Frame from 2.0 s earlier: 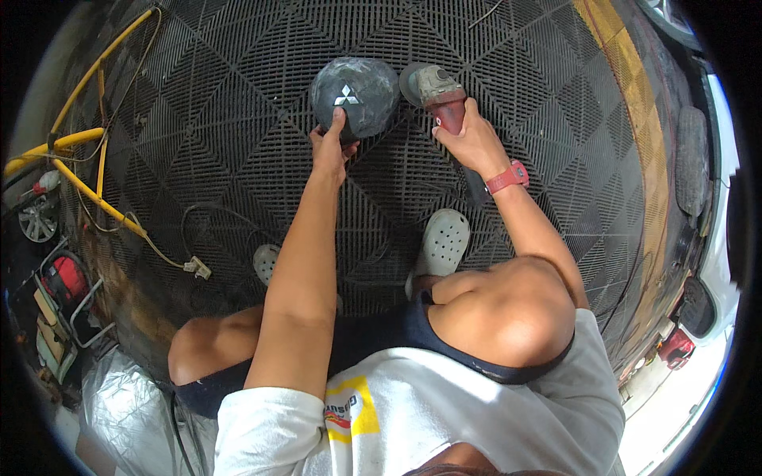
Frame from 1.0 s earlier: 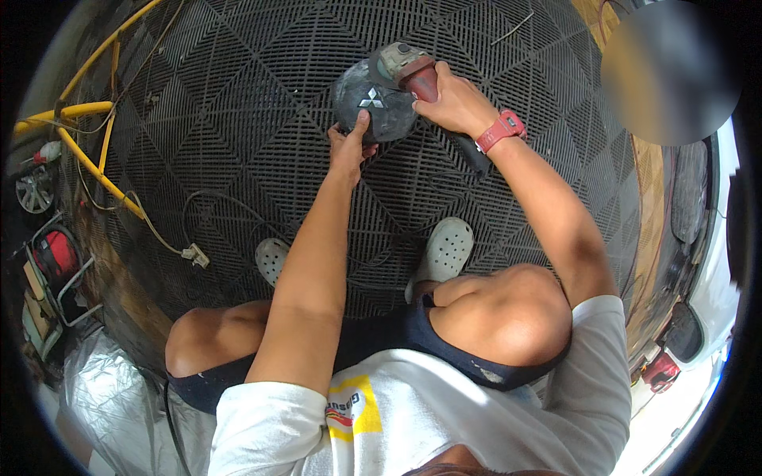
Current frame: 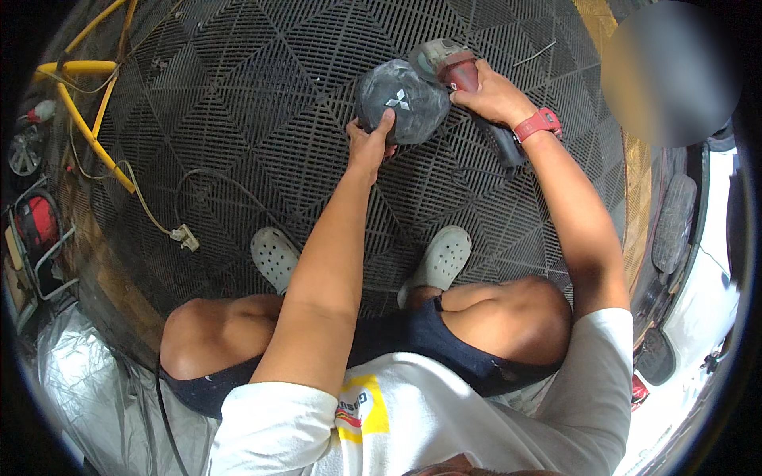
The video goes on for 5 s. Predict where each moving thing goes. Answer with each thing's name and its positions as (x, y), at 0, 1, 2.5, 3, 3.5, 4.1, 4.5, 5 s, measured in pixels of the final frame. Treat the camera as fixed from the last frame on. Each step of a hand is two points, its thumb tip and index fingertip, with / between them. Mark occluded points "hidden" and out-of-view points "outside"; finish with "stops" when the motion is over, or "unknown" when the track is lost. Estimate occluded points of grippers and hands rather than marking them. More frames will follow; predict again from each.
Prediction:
red and black angle grinder: (462, 77) (450, 59) (447, 62) (417, 50) (408, 48) (416, 48) (413, 49) (420, 53)
right hand: (454, 96)/(471, 71) (445, 82)/(454, 57) (438, 85)/(447, 65) (424, 73)/(431, 37) (417, 72)/(421, 37) (428, 70)/(429, 34) (429, 71)/(430, 36) (429, 76)/(432, 40)

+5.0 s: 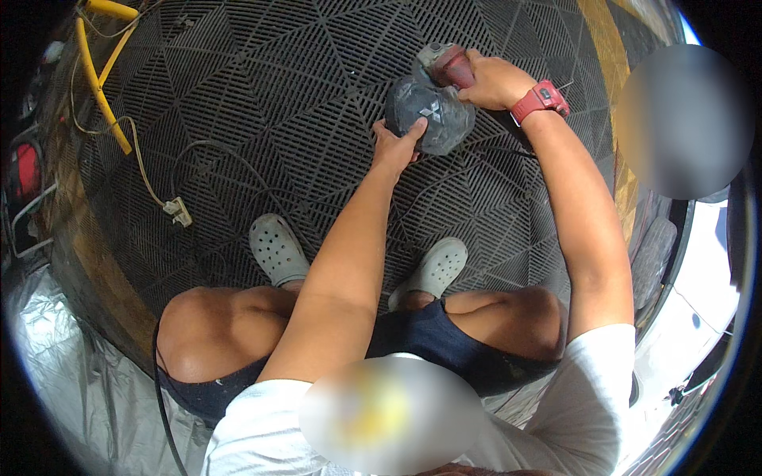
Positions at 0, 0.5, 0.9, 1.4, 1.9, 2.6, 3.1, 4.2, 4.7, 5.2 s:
dark gray Mitsubishi steering wheel airbag cover: (431, 114) (432, 111) (427, 110) (406, 122) (406, 103) stops
red and black angle grinder: (457, 70) (486, 90) (504, 136) (512, 141) (484, 125) (475, 112) (461, 93) (483, 116) (475, 126) (475, 116)
left hand: (426, 118)/(387, 121) (427, 119)/(388, 123) (420, 116)/(382, 120) (392, 97)/(342, 100) (403, 116)/(372, 102) (394, 118)/(371, 102) (396, 117)/(371, 103) stops
right hand: (463, 94)/(470, 61) (482, 111)/(496, 83) (492, 150)/(514, 132) (497, 151)/(520, 140) (472, 141)/(492, 123) (466, 129)/(483, 111) (455, 115)/(476, 94) (472, 129)/(492, 109) (466, 142)/(484, 119) (462, 133)/(472, 113)

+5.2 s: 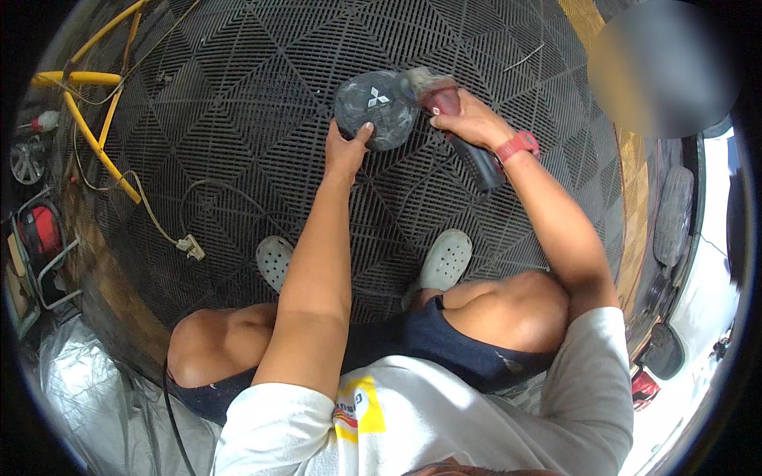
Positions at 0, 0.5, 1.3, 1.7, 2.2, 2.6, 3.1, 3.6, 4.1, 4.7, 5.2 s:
dark gray Mitsubishi steering wheel airbag cover: (375, 109) (372, 109) (381, 110) (383, 111) (383, 111) (383, 111) (373, 108) (371, 108) (374, 98) (358, 94) (359, 92)
red and black angle grinder: (443, 102) (453, 94) (409, 58) (367, 59) (380, 54) (452, 93) (442, 109) (456, 130) (465, 132) (435, 136) (437, 133)
left hand: (372, 124)/(345, 114) (367, 124)/(343, 113) (375, 126)/(345, 117) (378, 128)/(345, 117) (378, 127)/(345, 116) (380, 128)/(350, 118) (368, 123)/(344, 113) (364, 120)/(343, 112) (346, 111)/(343, 107) (341, 110)/(344, 113) (340, 106)/(345, 111)
right hand: (432, 122)/(441, 100) (443, 112)/(446, 97) (411, 81)/(419, 72) (378, 83)/(380, 55) (385, 81)/(391, 64) (443, 112)/(448, 97) (434, 127)/(455, 104) (444, 145)/(467, 125) (451, 144)/(475, 123) (430, 151)/(448, 127) (431, 147)/(449, 123)

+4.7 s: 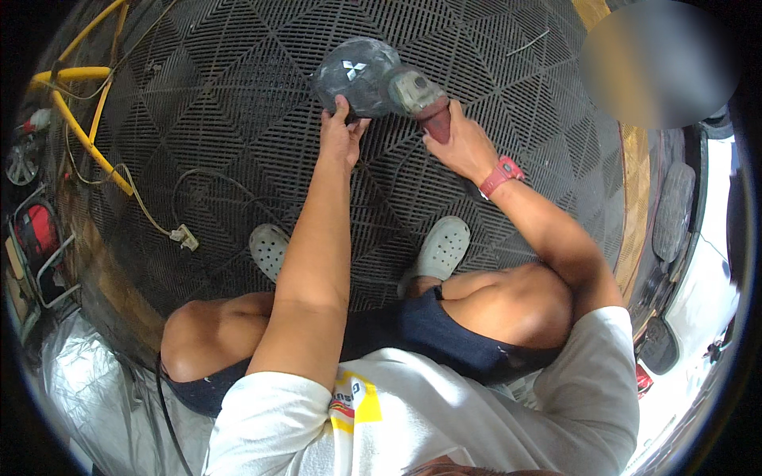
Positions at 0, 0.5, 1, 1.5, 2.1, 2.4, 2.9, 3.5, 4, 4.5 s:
dark gray Mitsubishi steering wheel airbag cover: (356, 77) (357, 75) (382, 72) (374, 70) (370, 72) (376, 75) (370, 69) (377, 72) stops
red and black angle grinder: (436, 121) (438, 119) (478, 106) (458, 101) (550, 124) (658, 255) (450, 112) (460, 112) (457, 118) (450, 128)
left hand: (338, 94)/(342, 97) (338, 89)/(343, 94) (368, 86)/(376, 102) (354, 64)/(350, 78) (344, 72)/(343, 83) (352, 76)/(348, 87) (352, 70)/(358, 81) (360, 74)/(364, 86) (355, 70)/(360, 82) (362, 77)/(364, 86)
right hand: (430, 137)/(449, 113) (431, 133)/(451, 109) (459, 111)/(484, 97) (446, 111)/(468, 96) (534, 121)/(543, 112) (642, 246)/(663, 245) (439, 128)/(459, 107) (447, 124)/(465, 102) (445, 129)/(464, 111) (446, 141)/(464, 121)

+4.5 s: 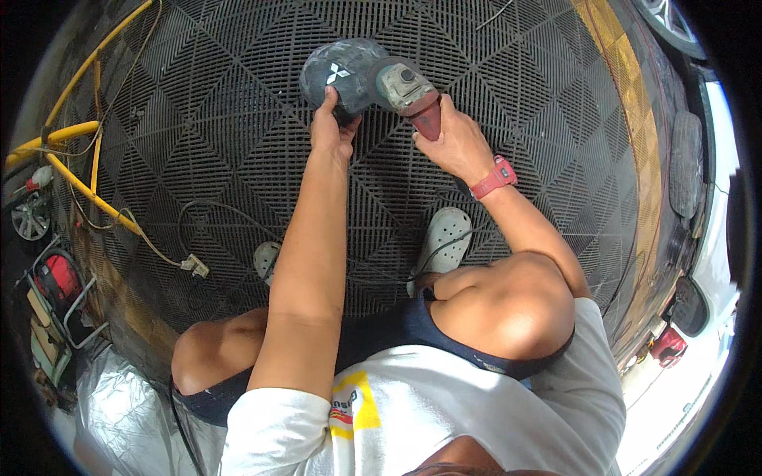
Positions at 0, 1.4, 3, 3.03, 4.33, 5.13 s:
dark gray Mitsubishi steering wheel airbag cover: (343, 77) (361, 79) (370, 75) (371, 76) (358, 89) (360, 96)
red and black angle grinder: (425, 118) (449, 122) (448, 123) (450, 123) (450, 119) (437, 113)
left hand: (328, 85)/(336, 92) (346, 92)/(318, 92) (371, 98)/(342, 105) (371, 98)/(342, 106) (367, 112)/(346, 129) (345, 95)/(320, 98)
right hand: (423, 132)/(439, 108) (436, 135)/(457, 116) (433, 134)/(456, 119) (434, 134)/(456, 120) (434, 130)/(455, 115) (425, 127)/(442, 109)

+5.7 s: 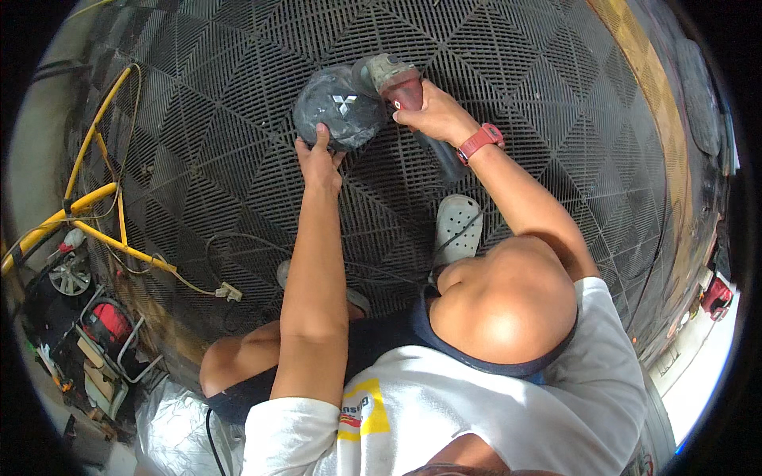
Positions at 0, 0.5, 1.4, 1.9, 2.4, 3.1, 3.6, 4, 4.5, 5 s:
red and black angle grinder: (406, 94) (397, 82) (423, 116) (420, 120) (431, 116) (414, 136) (423, 125) (415, 125) (420, 126) (423, 130)
right hand: (399, 113)/(408, 92) (388, 100)/(399, 88) (411, 133)/(427, 114) (410, 139)/(429, 119) (415, 133)/(438, 110) (402, 150)/(426, 124) (405, 137)/(430, 111) (402, 136)/(424, 112) (407, 138)/(430, 114) (409, 144)/(432, 122)

